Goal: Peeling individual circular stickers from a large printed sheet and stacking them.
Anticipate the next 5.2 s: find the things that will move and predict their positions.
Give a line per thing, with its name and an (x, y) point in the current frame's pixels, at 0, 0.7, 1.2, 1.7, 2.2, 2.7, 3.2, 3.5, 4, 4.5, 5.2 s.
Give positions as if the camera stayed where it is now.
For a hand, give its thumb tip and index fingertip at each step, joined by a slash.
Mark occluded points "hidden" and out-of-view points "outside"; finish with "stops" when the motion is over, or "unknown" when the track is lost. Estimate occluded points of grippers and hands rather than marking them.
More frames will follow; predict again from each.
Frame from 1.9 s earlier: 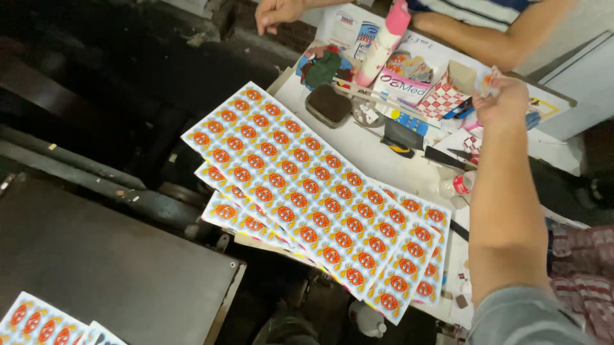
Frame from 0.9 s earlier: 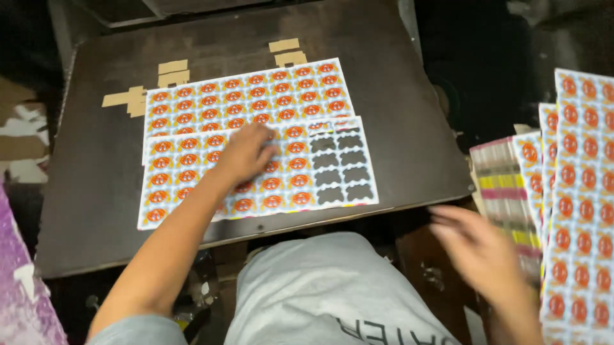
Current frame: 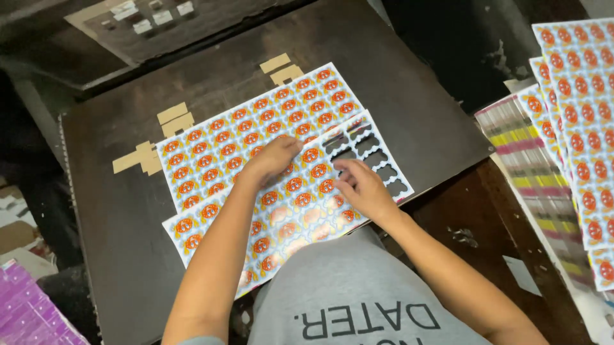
small stack of cut-out stickers: hidden hidden hidden (304, 152) (319, 167) (315, 175) (312, 175) (325, 180) (325, 194) (323, 193) (332, 188)
left hand: (302, 144)/(298, 157) (301, 146)/(302, 153) (303, 149)/(304, 158) (296, 175)/(304, 160) (314, 175)/(318, 172) (315, 171)/(320, 171) (314, 171)/(316, 175) (317, 175)/(317, 181) (317, 183)/(326, 182) (314, 180)/(325, 183) (314, 173)/(316, 177)
right hand: (335, 184)/(336, 166) (311, 167)/(306, 147) (313, 163)/(306, 153) (310, 150)/(312, 148) (327, 188)/(324, 179) (330, 189)/(321, 185) (328, 176)/(316, 175) (340, 183)/(336, 180) (342, 203)/(324, 189) (341, 203)/(321, 195) (339, 189)/(335, 184)

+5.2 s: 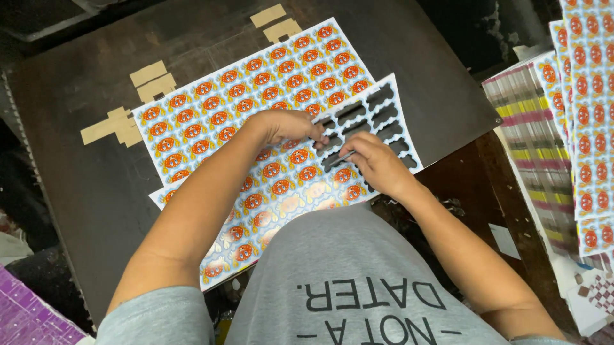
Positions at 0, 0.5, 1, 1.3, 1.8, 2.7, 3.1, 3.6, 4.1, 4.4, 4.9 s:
partly punched-out orange sticker sheet: (291, 175) (289, 177) (285, 175) (285, 176) (285, 176) (287, 178) (285, 185) (286, 183) (287, 183) (290, 182) (292, 190)
small stack of cut-out stickers: (341, 159) (313, 148) (284, 136) (283, 139) (298, 121) (298, 163) (311, 188) (303, 182) (305, 185) (308, 185) (352, 188)
left hand: (319, 142)/(320, 147) (290, 127)/(292, 134) (289, 126)/(290, 136) (287, 124)/(286, 132) (287, 123)/(289, 134) (288, 157)/(296, 159) (293, 165)/(305, 169) (296, 147)/(303, 166) (298, 146)/(305, 169) (296, 144)/(305, 163) (291, 113)/(305, 152)
right hand: (348, 160)/(344, 155) (311, 154)/(297, 135) (301, 144)/(289, 131) (300, 141)/(289, 133) (307, 125)/(306, 119) (315, 161)/(303, 158) (321, 189)/(311, 180) (326, 189)/(303, 174) (325, 185)/(305, 175) (326, 183)/(312, 179) (359, 189)/(352, 184)

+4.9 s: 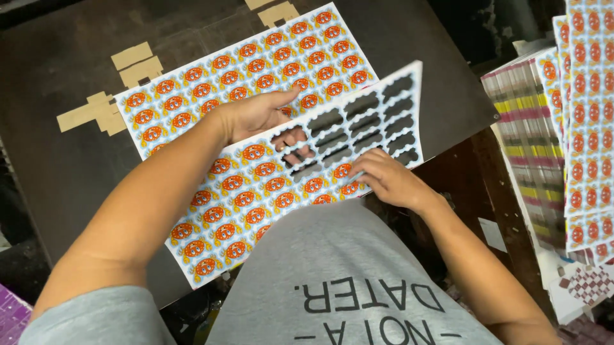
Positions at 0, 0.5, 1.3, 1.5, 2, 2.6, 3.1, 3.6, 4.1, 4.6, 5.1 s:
partly punched-out orange sticker sheet: (291, 176) (282, 190) (283, 187) (281, 189) (281, 188) (280, 186) (281, 183) (280, 184) (279, 177) (270, 173) (273, 175)
small stack of cut-out stickers: (353, 177) (339, 183) (335, 181) (336, 179) (334, 182) (352, 184) (342, 189) (342, 190) (339, 180) (337, 182) (335, 184)
left hand: (294, 94)/(306, 137) (329, 160)/(324, 173) (322, 174)/(325, 170) (325, 174)/(327, 170) (328, 173)/(328, 170) (328, 169)/(334, 170) (335, 171)/(338, 168) (333, 187)/(337, 182) (326, 187)/(329, 184) (326, 177)/(329, 170) (322, 180)/(328, 174)
right hand: (360, 178)/(353, 174) (361, 190)/(338, 180) (358, 185)/(338, 162) (355, 184)/(343, 167) (359, 186)/(333, 170) (362, 186)/(358, 177) (361, 197)/(342, 179) (364, 194)/(345, 175) (356, 188)/(338, 168) (357, 189)/(338, 170) (351, 192)/(338, 172)

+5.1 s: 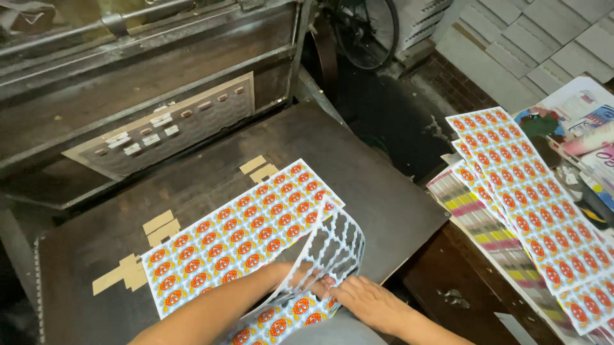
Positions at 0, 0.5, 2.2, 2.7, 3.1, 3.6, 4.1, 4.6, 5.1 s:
partly punched-out orange sticker sheet: (278, 302) (276, 318) hidden hidden (205, 294) (232, 304) (250, 291) (247, 300) (249, 300)
small stack of cut-out stickers: (332, 301) (331, 312) outside hidden hidden hidden hidden hidden hidden
right hand: (349, 305)/(332, 287) (349, 307)/(329, 294) outside outside unknown

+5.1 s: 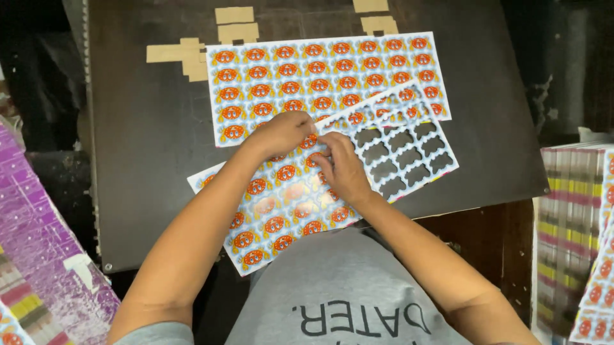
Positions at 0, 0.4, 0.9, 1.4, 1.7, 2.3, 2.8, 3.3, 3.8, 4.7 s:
partly punched-out orange sticker sheet: (331, 174) (332, 167) (331, 167) (338, 171) (337, 173) (339, 170) (336, 167) (340, 174) stops
small stack of cut-out stickers: hidden hidden hidden (315, 156) (307, 155) (289, 154) (300, 149) (263, 167) (262, 171) (240, 172)
left hand: (311, 130)/(310, 134) (311, 125)/(308, 133) (309, 126)/(310, 136) (291, 129)/(285, 138) (292, 137)/(287, 143) (290, 139)/(291, 144) (276, 139)/(272, 146) (268, 145)/(268, 151) (264, 143)/(266, 149) (238, 153)/(245, 158)
right hand: (316, 160)/(324, 139) (312, 156)/(317, 125) (311, 152)/(314, 140) (317, 158)/(321, 155) (300, 168)/(305, 159) (300, 161)/(300, 148) (306, 148)/(309, 145) (273, 177)/(267, 163) (280, 170)/(274, 164) (252, 181)/(239, 165)

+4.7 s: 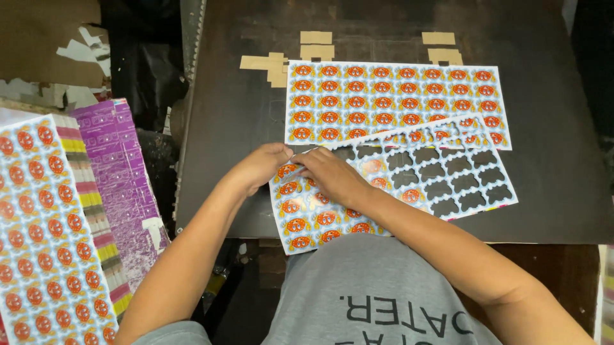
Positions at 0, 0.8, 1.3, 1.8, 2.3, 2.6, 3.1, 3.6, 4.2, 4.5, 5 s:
partly punched-out orange sticker sheet: (390, 180) (388, 179) (389, 179) (391, 177) (390, 173) (386, 173) (388, 181) (375, 167) (373, 165) (375, 167) (369, 165)
small stack of cut-out stickers: (295, 169) (311, 184) (290, 192) (296, 200) (310, 194) (300, 198) (316, 166) (295, 216) (293, 197) (295, 176) (292, 218)
left hand: (293, 153)/(297, 159) (273, 168)/(280, 171) (268, 168)/(280, 172) (274, 185)/(287, 186) (275, 181)/(287, 184) (276, 181)/(287, 183) (280, 185)/(290, 186) (280, 201)/(289, 195) (275, 201)/(275, 195) (290, 215)/(282, 199) (269, 207)/(282, 198)
right hand: (304, 178)/(295, 162) (317, 182)/(315, 176) (314, 193)/(295, 183) (309, 205)/(295, 187) (312, 194)/(307, 189) (305, 198)/(300, 193) (316, 173)/(312, 169) (308, 222)/(292, 205) (300, 196)/(298, 189) (299, 185)/(296, 177) (302, 222)/(285, 207)

